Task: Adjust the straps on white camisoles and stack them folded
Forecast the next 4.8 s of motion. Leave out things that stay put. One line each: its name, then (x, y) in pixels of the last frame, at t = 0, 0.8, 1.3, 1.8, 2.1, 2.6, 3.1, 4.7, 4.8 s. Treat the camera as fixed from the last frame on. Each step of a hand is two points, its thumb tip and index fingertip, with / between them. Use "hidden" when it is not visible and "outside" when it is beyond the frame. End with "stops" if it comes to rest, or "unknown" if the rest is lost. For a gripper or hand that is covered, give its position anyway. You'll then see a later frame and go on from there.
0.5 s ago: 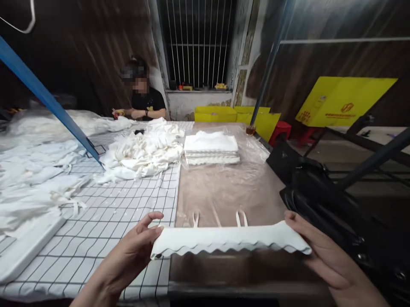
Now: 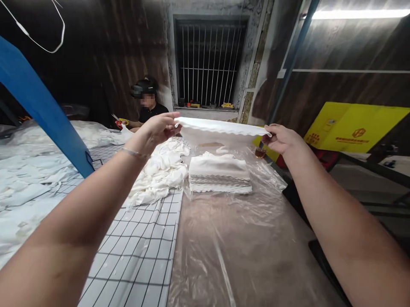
white camisole: (221, 131) (224, 180) stops
white camisole: hidden hidden hidden (180, 168) (243, 277) (248, 281) (249, 268) outside outside
left hand: (177, 126)/(180, 116) (180, 164)/(180, 161) (175, 168)/(172, 170) (172, 128)/(165, 132) (210, 160)/(210, 167) (210, 232)/(210, 225) outside (260, 276)/(251, 269) unknown
right hand: (260, 131)/(269, 128) (246, 172)/(256, 170) (270, 240)/(280, 236) (311, 291)/(317, 276) outside/(294, 257) (282, 257)/(291, 254) (277, 260)/(277, 262) (298, 291)/(297, 281) (277, 291)/(277, 272)

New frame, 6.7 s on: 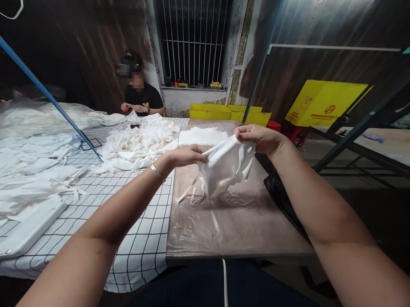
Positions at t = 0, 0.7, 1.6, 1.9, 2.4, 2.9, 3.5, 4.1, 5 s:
white camisole: (226, 165) (224, 186) (213, 180) (229, 172) (217, 156) (219, 131) (220, 209) (228, 213) (223, 227)
left hand: (209, 162)/(210, 161) (212, 180)/(213, 176) (240, 180)/(240, 179) (236, 138)/(240, 136) (190, 108)/(191, 106) (170, 138)/(172, 137) (187, 213)/(186, 218) (181, 227)/(187, 223) (211, 268)/(213, 231)
right hand: (234, 139)/(238, 141) (235, 169)/(240, 166) (256, 197)/(257, 198) (231, 180)/(235, 174) (243, 176)/(246, 175) (257, 142)/(255, 142) (252, 221)/(258, 233) (280, 232)/(281, 233) (223, 183)/(226, 186)

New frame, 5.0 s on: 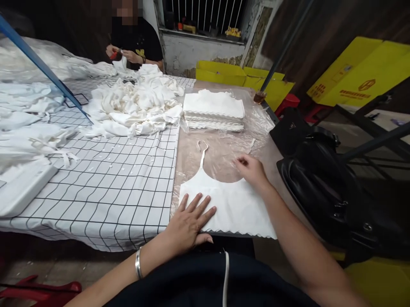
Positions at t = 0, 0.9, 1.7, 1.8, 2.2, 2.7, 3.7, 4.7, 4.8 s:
white camisole: (229, 207) (225, 205) (226, 207) (227, 213) (222, 209) (219, 211) (222, 212) stops
left hand: (213, 242)/(216, 209) (211, 225)/(215, 209) (218, 186)/(228, 186) (221, 180)/(230, 180) (208, 180)/(204, 180) (208, 195)/(205, 195) (208, 192)/(204, 197) stops
right hand: (234, 162)/(236, 166) (215, 125)/(215, 121) (219, 215)/(224, 215) (214, 216)/(219, 217) (221, 160)/(222, 161) (215, 173)/(219, 175) (209, 190)/(213, 192) (206, 189)/(209, 190) (206, 190)/(209, 191)

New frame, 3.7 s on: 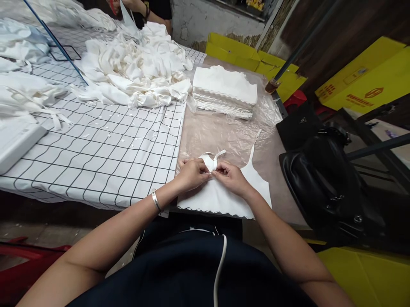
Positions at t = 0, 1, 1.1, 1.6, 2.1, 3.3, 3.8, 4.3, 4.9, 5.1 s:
left hand: (211, 174)/(207, 178) (210, 175)/(206, 178) (209, 175)/(206, 179) (212, 190)/(216, 182) (213, 224)/(223, 201) unknown
right hand: (213, 173)/(217, 175) (210, 171)/(213, 172) (210, 171)/(212, 173) (215, 163)/(221, 161) (204, 130)/(210, 128) (244, 193)/(244, 197) (242, 194)/(243, 197) (240, 196)/(241, 199) (269, 172)/(264, 169) (268, 178)/(266, 173)

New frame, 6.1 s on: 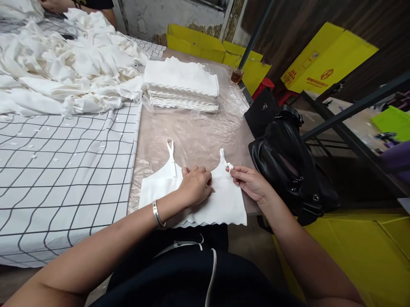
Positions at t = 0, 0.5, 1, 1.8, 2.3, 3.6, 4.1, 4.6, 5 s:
white camisole: (199, 200) (199, 204) (199, 206) (199, 206) (197, 195) (186, 103) (184, 65) (186, 77) (186, 77)
left hand: (212, 189)/(208, 186) (215, 187)/(211, 187) (215, 186)/(211, 189) (216, 187)/(212, 189) (190, 193)/(188, 177) (97, 64)/(97, 51) (152, 60)/(151, 54) (122, 69)/(119, 66) (100, 94)/(100, 99)
right hand: (228, 171)/(229, 172) (219, 175)/(222, 176) (213, 179)/(216, 180) (215, 166)/(220, 161) (219, 145)/(221, 139) (247, 80)/(253, 84) (214, 66)/(222, 67) (216, 84)/(227, 84) (207, 130)/(219, 126)

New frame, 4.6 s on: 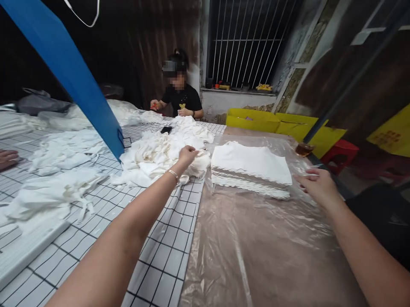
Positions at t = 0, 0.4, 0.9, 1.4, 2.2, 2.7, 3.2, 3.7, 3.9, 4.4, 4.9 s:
white camisole: hidden hidden (173, 180) (168, 175) outside (251, 266) (259, 281) hidden hidden hidden (342, 229)
left hand: (197, 155)/(195, 152) (176, 174)/(175, 178) (179, 179)/(179, 178) (180, 90)/(177, 100) (360, 266)/(326, 264) (208, 223)/(214, 223) (254, 299)/(244, 293) unknown
right hand: (290, 176)/(306, 175) (295, 263)/(310, 249) outside outside (265, 287)/(274, 260) (308, 289)/(314, 286) outside unknown

